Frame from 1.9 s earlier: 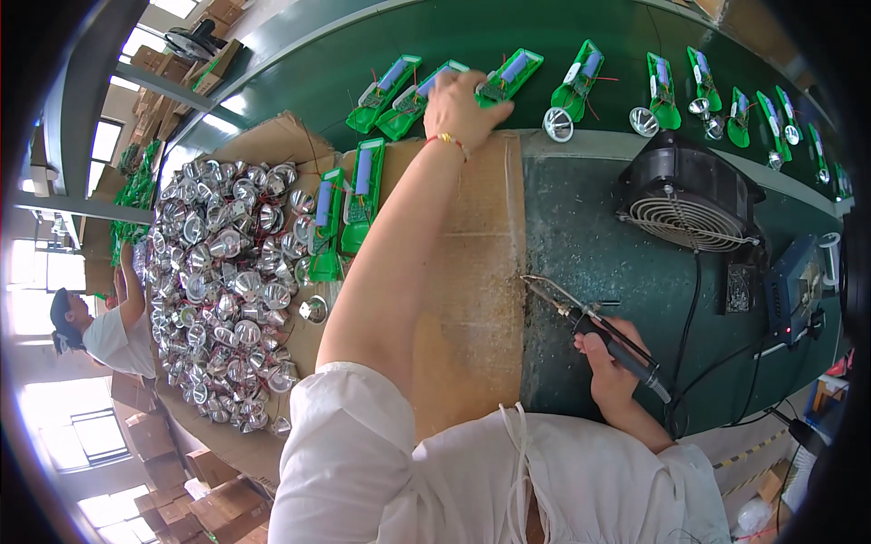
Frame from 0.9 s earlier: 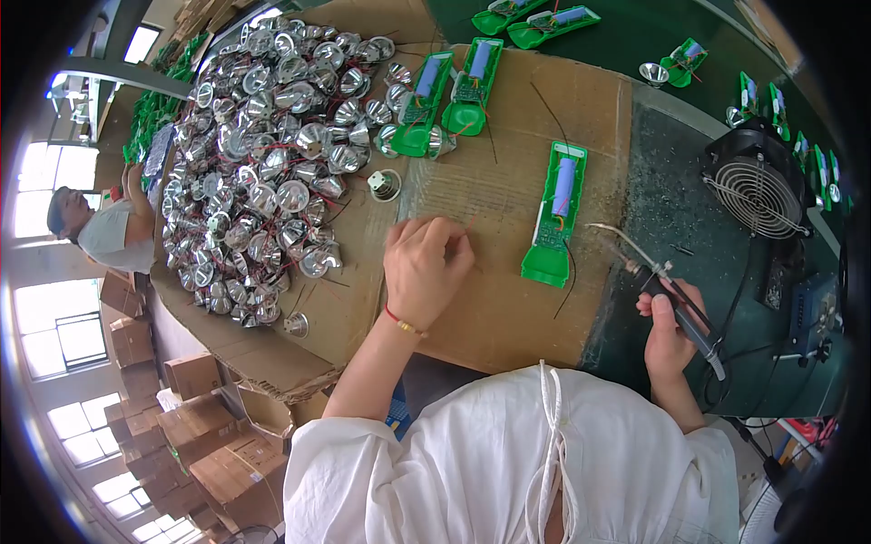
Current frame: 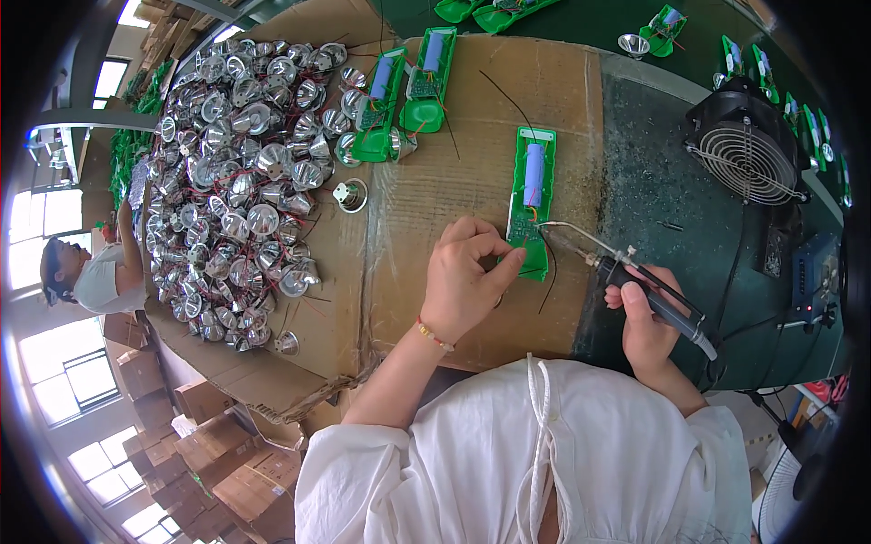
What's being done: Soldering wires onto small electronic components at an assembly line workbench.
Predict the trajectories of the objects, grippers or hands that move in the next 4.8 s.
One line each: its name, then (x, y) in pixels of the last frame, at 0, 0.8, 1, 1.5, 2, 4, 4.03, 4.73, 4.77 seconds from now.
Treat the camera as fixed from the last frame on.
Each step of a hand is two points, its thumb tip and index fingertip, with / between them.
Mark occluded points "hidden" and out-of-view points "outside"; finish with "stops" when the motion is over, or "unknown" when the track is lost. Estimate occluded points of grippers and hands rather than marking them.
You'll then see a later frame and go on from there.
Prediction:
soldering iron with solder feeder: (644, 291) (642, 295) (636, 286) (634, 283) (664, 280) (682, 266) (679, 268) (645, 306) (645, 304)
silver LED reflector with wires: hidden hidden hidden hidden (482, 296) (598, 43) stops
left hand: (517, 252)/(507, 250) (511, 264)/(506, 261) (512, 243)/(503, 246) (510, 245)/(500, 249) (492, 249)/(486, 244) (439, 245)/(421, 230) (438, 246)/(418, 229) (503, 251)/(496, 251) (505, 249)/(498, 251)
right hand: (625, 280)/(626, 269) (620, 287)/(624, 271) (611, 280)/(613, 265) (619, 272)/(618, 259) (642, 267)/(643, 256) (670, 256)/(670, 238) (668, 257)/(669, 239) (616, 298)/(624, 279) (616, 297)/(624, 279)

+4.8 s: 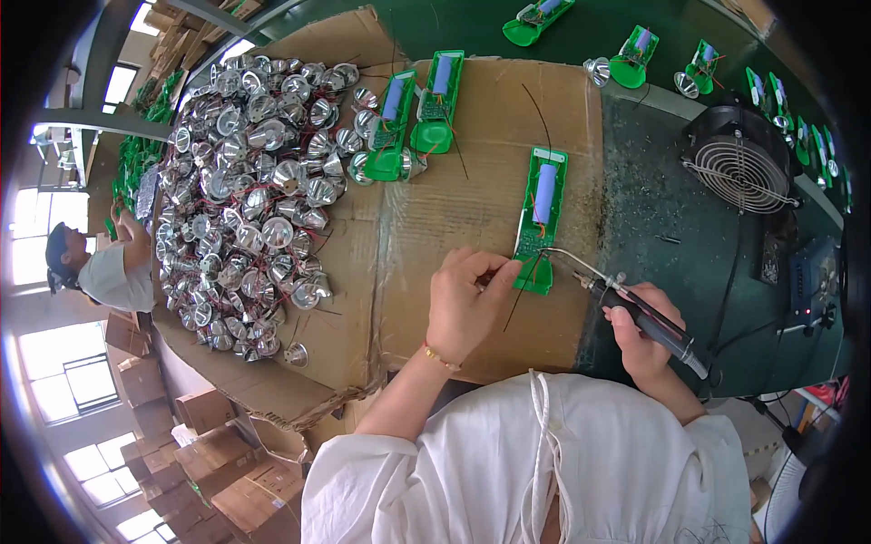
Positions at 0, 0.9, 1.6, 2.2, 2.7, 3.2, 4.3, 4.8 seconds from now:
soldering iron with solder feeder: (644, 314) (642, 305) (634, 293) (683, 280) (668, 281) (677, 282) (642, 305) (630, 290)
green flashlight housing with battery: (539, 220) (539, 220) (539, 220) (550, 216) (535, 10) stops
green flashlight housing with battery: (538, 19) (538, 19) (538, 19) (538, 19) (538, 19) (555, 89) (534, 206) (534, 206)
silver LED reflector with wires: hidden hidden hidden (525, 299) (542, 39) stops
silver LED reflector with wires: (359, 167) (359, 167) (359, 167) (359, 167) hidden hidden (488, 303) (492, 306)
left hand: (511, 265)/(504, 267) (519, 257)/(512, 262) (518, 265)/(513, 267) (516, 267)/(511, 267) (489, 12)/(480, 6) (572, 130)/(543, 111) (486, 245)/(483, 245) (518, 242)/(505, 248)
right hand: (616, 308)/(623, 291) (625, 297)/(626, 282) (614, 283)/(614, 271) (672, 265)/(673, 252) (653, 270)/(657, 264) (658, 270)/(661, 263) (618, 295)/(623, 280) (606, 281)/(609, 269)

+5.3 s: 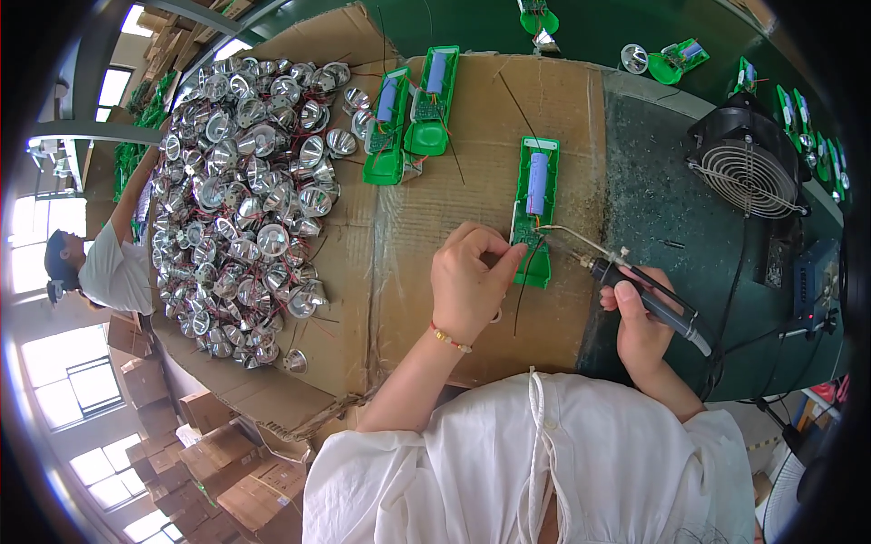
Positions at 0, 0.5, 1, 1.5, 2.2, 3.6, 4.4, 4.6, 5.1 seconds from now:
soldering iron with solder feeder: (640, 294) (644, 301) (633, 303) (652, 300) (675, 295) (659, 311) (625, 303) (632, 304) (640, 307)
green flashlight housing with battery: (533, 212) (533, 212) (533, 212) (533, 212) (503, 54) (544, 39) stops
silver LED reflector with wires: (494, 314) (484, 306) hidden hidden (512, 126) (490, 48) stops
silver LED reflector with wires: (411, 166) (411, 166) (411, 166) (411, 166) (411, 166) (479, 305) hidden hidden hidden
left hand: (517, 245)/(503, 251) (509, 282)/(508, 272) (527, 256)/(517, 257) (526, 253)/(515, 256) (499, 98)/(480, 109) (491, 268)/(486, 254) (505, 262)/(496, 265) stops
right hand: (620, 280)/(620, 268) (627, 290)/(628, 277) (612, 291)/(616, 279) (635, 287)/(636, 274) (657, 276)/(658, 263) (641, 295)/(644, 282) (598, 295)/(602, 284) (609, 293)/(611, 280) (616, 297)/(620, 284)

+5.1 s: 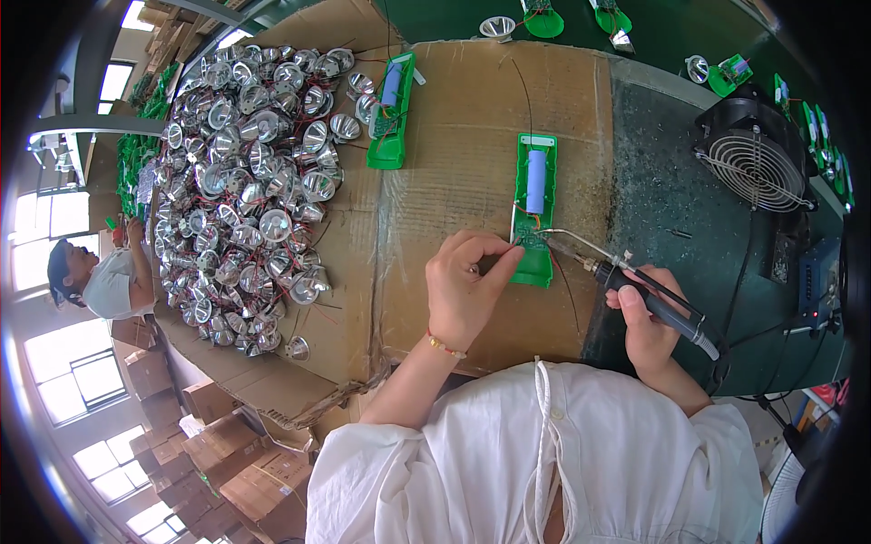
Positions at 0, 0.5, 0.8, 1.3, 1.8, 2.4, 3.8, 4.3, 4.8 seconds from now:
soldering iron with solder feeder: (648, 296) (639, 303) (646, 299) (641, 301) (661, 299) (676, 286) (681, 281) (632, 296) (629, 298)
green flashlight housing with battery: (533, 209) (533, 209) (533, 209) (533, 209) (533, 209) (535, 208) (506, 1) stops
silver LED reflector with wires: hidden hidden hidden hidden hidden (510, 306) (453, 30) stops
silver LED reflector with wires: (366, 109) (366, 109) (366, 109) (366, 109) (366, 109) (366, 109) hidden (473, 266) (484, 265)
left hand: (512, 251)/(504, 251) (525, 258)/(519, 255) (524, 258)/(518, 255) (526, 257)/(518, 255) (525, 254)/(517, 256) (509, 258)/(503, 257) (365, 83)/(354, 80) (501, 249)/(495, 246) (511, 247)/(502, 249)
right hand: (623, 286)/(627, 273) (618, 295)/(622, 282) (624, 288)/(625, 277) (618, 294)/(621, 280) (644, 284)/(645, 270) (658, 271)/(656, 256) (665, 262)/(663, 249) (609, 286)/(617, 271) (601, 288)/(610, 276)

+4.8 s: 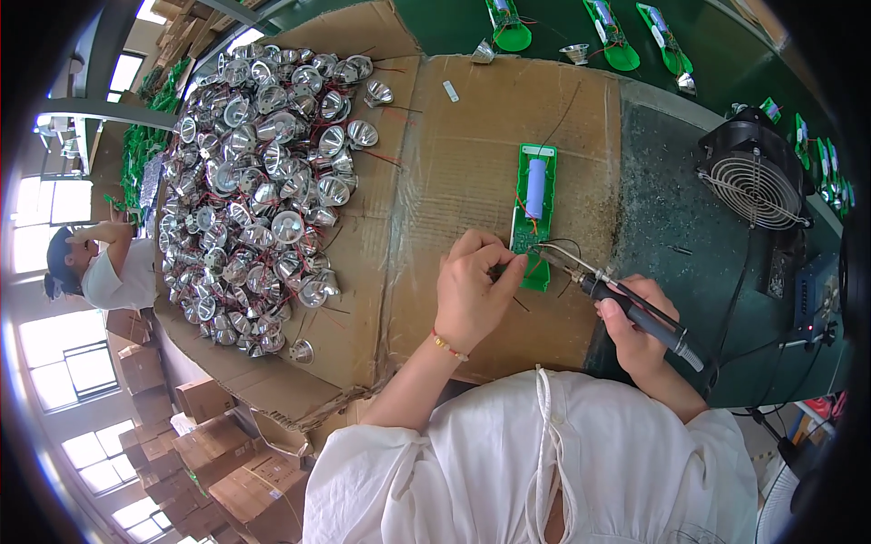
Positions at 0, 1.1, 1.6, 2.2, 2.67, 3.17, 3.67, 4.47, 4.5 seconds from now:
soldering iron with solder feeder: (631, 310) (643, 305) (655, 307) (631, 298) (634, 293) (660, 293) (677, 286) (714, 304) (731, 308)
green flashlight housing with battery: (532, 216) (532, 216) (532, 216) (532, 216) (532, 216) (532, 216) (498, 81) (487, 2) (487, 2)
silver LED reflector with wires: (493, 275) hidden (483, 275) hidden hidden hidden (507, 160) (489, 37) (489, 37)
left hand: (519, 259)/(511, 260) (522, 256)/(512, 261) (508, 263)/(509, 253) (513, 253)/(506, 255) (513, 249)/(504, 255) (513, 250)/(504, 255) (478, 124)/(471, 132) (370, 134)/(355, 117) (359, 126)/(343, 109)
right hand: (606, 300)/(615, 289) (619, 295)/(624, 281) (632, 293)/(635, 278) (606, 287)/(609, 274) (611, 281)/(613, 271) (641, 279)/(642, 265) (655, 266)/(655, 255) (701, 295)/(705, 285) (721, 297)/(725, 288)

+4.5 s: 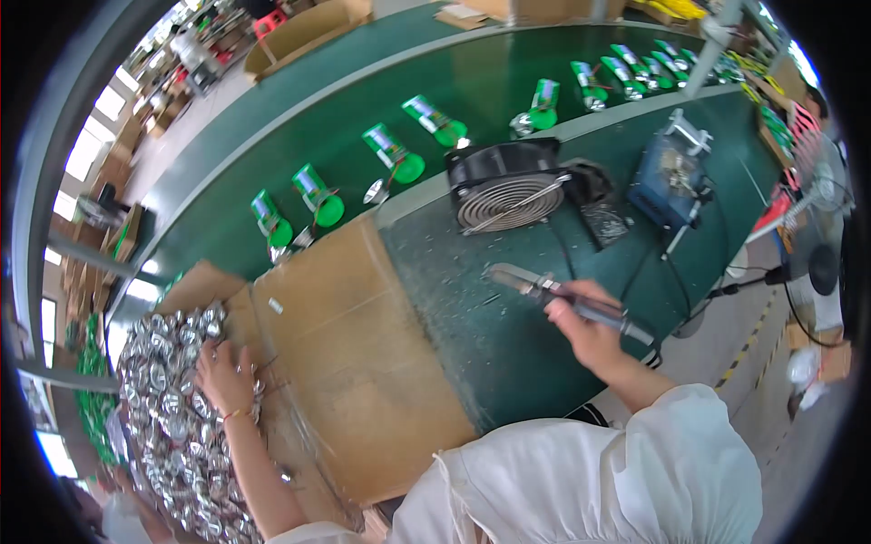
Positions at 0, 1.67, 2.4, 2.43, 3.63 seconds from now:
pile of silver reflectors: (170, 424) (170, 424) (209, 439) (208, 423) (209, 427)
left hand: (245, 349)/(229, 341) (150, 465)/(142, 469) (176, 410)/(175, 403) (179, 406)/(180, 403) (179, 439)/(186, 439)
right hand: (555, 303)/(558, 291) (173, 328)/(176, 307) (172, 347)/(178, 329) (174, 349)/(180, 330) (190, 389)/(194, 365)

